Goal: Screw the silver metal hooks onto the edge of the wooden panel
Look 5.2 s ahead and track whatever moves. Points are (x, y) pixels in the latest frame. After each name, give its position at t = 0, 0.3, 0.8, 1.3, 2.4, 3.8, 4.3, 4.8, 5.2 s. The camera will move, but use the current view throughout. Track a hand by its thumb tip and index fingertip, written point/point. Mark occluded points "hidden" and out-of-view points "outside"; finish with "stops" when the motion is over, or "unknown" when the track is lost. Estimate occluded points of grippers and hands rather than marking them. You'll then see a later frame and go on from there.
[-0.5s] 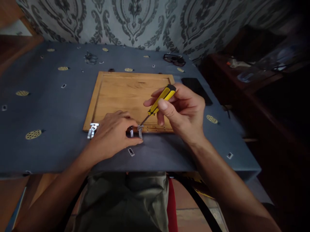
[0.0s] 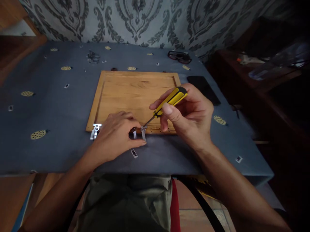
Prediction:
yellow and black screwdriver: (164, 108) (166, 106) (165, 105) (164, 106) (163, 110) (164, 107) (170, 102) (170, 101) (165, 104)
right hand: (161, 106)/(165, 105) (166, 102)/(163, 94) (168, 98)/(158, 92) (168, 100)/(159, 95) (154, 113)/(170, 108) (161, 105)/(163, 102) (170, 94)/(175, 96) (171, 92)/(174, 96) (162, 97)/(170, 99)

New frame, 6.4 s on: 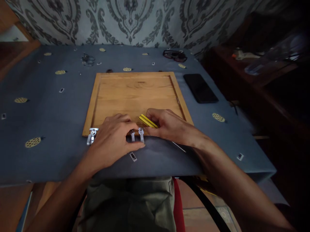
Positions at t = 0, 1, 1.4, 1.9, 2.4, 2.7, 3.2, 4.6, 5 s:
yellow and black screwdriver: (154, 125) (154, 124) (167, 103) (164, 104) (162, 107) (158, 106) (146, 106) (142, 113) (139, 113)
right hand: (140, 131)/(149, 127) (136, 128)/(151, 128) (160, 90)/(165, 99) (160, 96)/(164, 101) (156, 100)/(160, 103) (152, 107)/(156, 110) (134, 114)/(140, 103) (131, 121)/(144, 115) (130, 124)/(140, 110)

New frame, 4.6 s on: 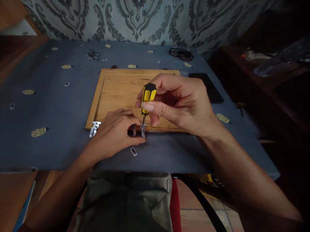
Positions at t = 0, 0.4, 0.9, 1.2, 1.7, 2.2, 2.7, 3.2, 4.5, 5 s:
yellow and black screwdriver: (147, 104) (144, 103) (145, 102) (144, 102) (143, 102) (145, 102) (138, 101) (138, 102) (148, 100) (151, 101)
right hand: (136, 109)/(148, 107) (135, 112)/(144, 102) (138, 102)/(148, 99) (138, 98)/(140, 101) (131, 107)/(141, 94) (139, 101)/(141, 91) (126, 100)/(129, 95) (122, 100)/(135, 95) (138, 96)/(149, 87) (142, 93)/(149, 89)

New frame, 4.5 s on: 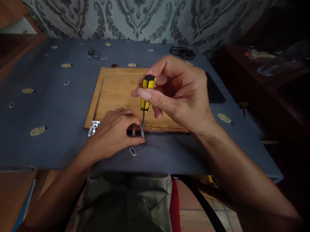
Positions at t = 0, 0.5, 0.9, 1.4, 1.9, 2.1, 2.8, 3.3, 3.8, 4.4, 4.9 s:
yellow and black screwdriver: (146, 99) (150, 100) (150, 99) (152, 100) (154, 102) (153, 102) (152, 101) (153, 102) stops
right hand: (136, 95)/(148, 85) (140, 91)/(148, 87) (144, 86)/(136, 79) (144, 89)/(144, 80) (143, 96)/(155, 88) (148, 88)/(140, 83) (151, 83)/(144, 84) (154, 84)/(143, 81) (147, 91)/(151, 90) (152, 88)/(146, 88) (148, 94)/(152, 91)

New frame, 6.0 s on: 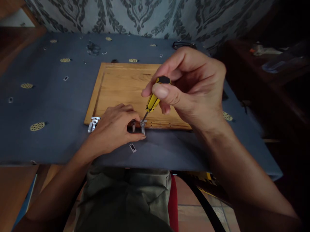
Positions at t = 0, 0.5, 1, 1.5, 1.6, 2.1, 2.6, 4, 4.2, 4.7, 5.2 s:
yellow and black screwdriver: hidden (155, 99) (154, 100) (151, 99) (152, 99) (151, 98) (151, 97) (151, 97) (151, 97) (149, 93) (145, 97)

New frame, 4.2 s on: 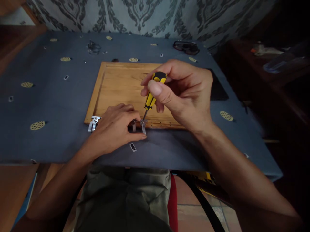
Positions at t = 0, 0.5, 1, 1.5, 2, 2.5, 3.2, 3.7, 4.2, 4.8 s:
yellow and black screwdriver: (152, 96) (150, 92) (146, 96) (144, 94) (144, 95) (175, 87) (165, 97) (156, 101) (154, 106) (174, 97)
right hand: (143, 78)/(149, 93) (127, 79)/(126, 85) (121, 54)/(127, 93) (117, 68)/(129, 112) (115, 46)/(123, 105) unknown

